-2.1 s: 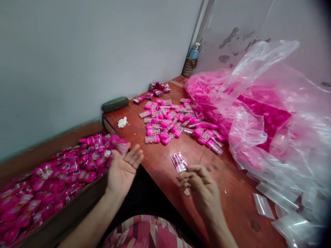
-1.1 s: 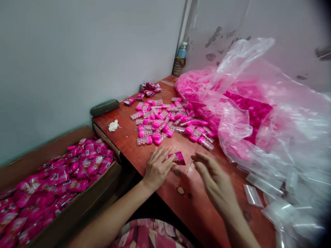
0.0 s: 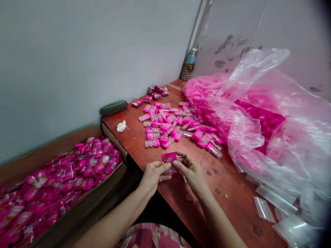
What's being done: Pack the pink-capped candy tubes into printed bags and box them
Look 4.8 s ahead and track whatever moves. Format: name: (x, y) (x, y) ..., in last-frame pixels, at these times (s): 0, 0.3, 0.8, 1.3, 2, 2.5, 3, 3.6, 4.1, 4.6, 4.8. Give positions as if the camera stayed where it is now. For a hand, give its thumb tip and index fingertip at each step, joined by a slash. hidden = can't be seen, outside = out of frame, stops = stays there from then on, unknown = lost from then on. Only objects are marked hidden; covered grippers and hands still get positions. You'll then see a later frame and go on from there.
pink printed bag: (169, 162) (161, 165) (134, 161) (136, 156) (148, 155) (152, 154) (153, 157) (155, 157) (160, 154) (164, 156) (165, 158)
pink-capped candy tube: hidden hidden hidden (166, 155) (160, 169) (163, 168) (165, 168) (166, 171) (166, 169) stops
left hand: (171, 164)/(170, 166) (161, 165)/(163, 169) (136, 160)/(136, 162) (137, 155)/(137, 156) (148, 154)/(149, 155) (150, 153)/(152, 155) (151, 154)/(153, 154) (153, 155)/(155, 155) (158, 156)/(162, 162) (167, 164)/(167, 171) (167, 166)/(168, 173)
right hand: (177, 160)/(177, 154) (166, 162)/(166, 159) (149, 155)/(147, 154) (164, 159)/(165, 159) (157, 171)/(158, 175) (161, 168)/(160, 173) (165, 167)/(162, 172) (164, 172)/(164, 177) stops

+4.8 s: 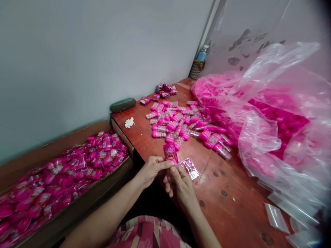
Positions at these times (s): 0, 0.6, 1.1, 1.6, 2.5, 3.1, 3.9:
pink printed bag: (170, 154) (161, 160) hidden hidden hidden hidden hidden
pink-capped candy tube: (172, 165) (163, 164) hidden hidden hidden hidden hidden
pink printed bag: (190, 169) (190, 169) (190, 169) (191, 170) (185, 162) (176, 156) (183, 156)
pink-capped candy tube: (222, 152) (222, 152) (222, 152) (222, 152) (222, 149) (193, 174) (188, 172)
left hand: (173, 162)/(173, 169) (165, 168)/(168, 172) (190, 173)/(188, 159) (188, 168)/(193, 164) (185, 162)/(183, 167) (175, 153)/(176, 156) (188, 162)/(187, 167)
right hand: (171, 168)/(168, 171) (170, 167)/(172, 169) (206, 169)/(205, 173) (199, 164)/(198, 161) (225, 149)/(225, 148) (195, 177)/(192, 178) (186, 176)/(185, 179)

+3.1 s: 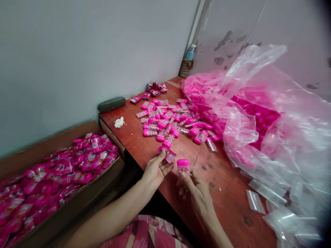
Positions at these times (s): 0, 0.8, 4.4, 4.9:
bundle of pink printed bags: hidden hidden (137, 96) (158, 106)
left hand: (165, 151)/(166, 153) (177, 159)/(177, 163) (140, 100)/(136, 99) (157, 117)/(155, 110)
right hand: (184, 172)/(182, 174) (176, 172)/(176, 175) unknown

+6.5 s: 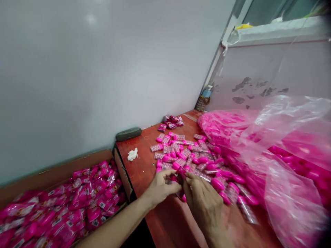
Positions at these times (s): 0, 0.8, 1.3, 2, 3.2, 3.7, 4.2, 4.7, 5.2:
bundle of pink printed bags: (179, 179) (163, 158) (153, 130) stops
pink printed bag: hidden (217, 165) (200, 178) (203, 221) outside (195, 247) (191, 237) outside outside
left hand: (182, 183)/(183, 178) (165, 145)/(167, 152) (159, 128)/(156, 127) (201, 209)/(197, 207) unknown
right hand: (187, 181)/(186, 186) (226, 161)/(228, 162) (209, 175)/(211, 178) (212, 203)/(211, 213) (197, 233)/(195, 239) (190, 229)/(189, 231) (191, 234)/(190, 236) (199, 231)/(207, 231) (217, 247)/(214, 240)

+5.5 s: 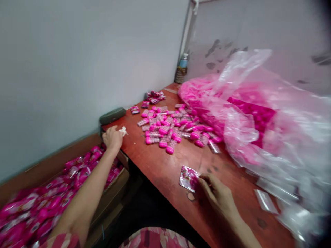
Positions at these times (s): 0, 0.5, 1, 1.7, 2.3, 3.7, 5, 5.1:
pink printed bag: (189, 178) (192, 179) (195, 178) (190, 171) (181, 160) (195, 163) hidden hidden
pink-capped candy tube: (213, 146) (213, 146) (213, 146) (213, 143) (205, 177) (194, 176) hidden hidden
left hand: (122, 132)/(120, 130) (186, 180)/(188, 176) (191, 182)/(196, 174) (193, 173)/(191, 178) (181, 156)/(181, 159) (201, 171)/(200, 179) (193, 184)/(196, 175) (196, 183)/(195, 169)
right hand: (202, 180)/(199, 180) (211, 185)/(209, 187) (202, 181)/(204, 176) (215, 146)/(218, 147) (211, 175)/(204, 177) (202, 179)/(196, 181) (200, 180)/(201, 173) (200, 176)/(201, 169)

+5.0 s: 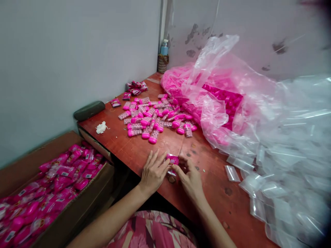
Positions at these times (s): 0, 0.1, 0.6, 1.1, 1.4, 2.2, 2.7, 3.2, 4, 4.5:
pink printed bag: (172, 163) (172, 160) (164, 160) (158, 150) (161, 150) (161, 148) (162, 150) (156, 149) hidden hidden
pink-capped candy tube: (188, 130) (188, 130) (187, 128) (177, 155) (169, 163) (166, 159) (164, 162) (159, 159) hidden hidden
left hand: (170, 168)/(173, 160) (171, 167)/(171, 155) (165, 158)/(165, 163) (155, 148)/(155, 149) (157, 148)/(158, 149) (165, 152)/(166, 159) (167, 156)/(167, 164) (161, 155)/(162, 158) (109, 156)/(115, 146) (169, 165)/(172, 158)
right hand: (176, 164)/(178, 158) (176, 160)/(177, 154) (184, 133)/(188, 131) (178, 153)/(176, 157) (167, 165)/(166, 167) (165, 163)/(163, 168) (164, 165)/(164, 171) (164, 169)/(163, 163) (180, 160)/(179, 164) (181, 164)/(181, 163)

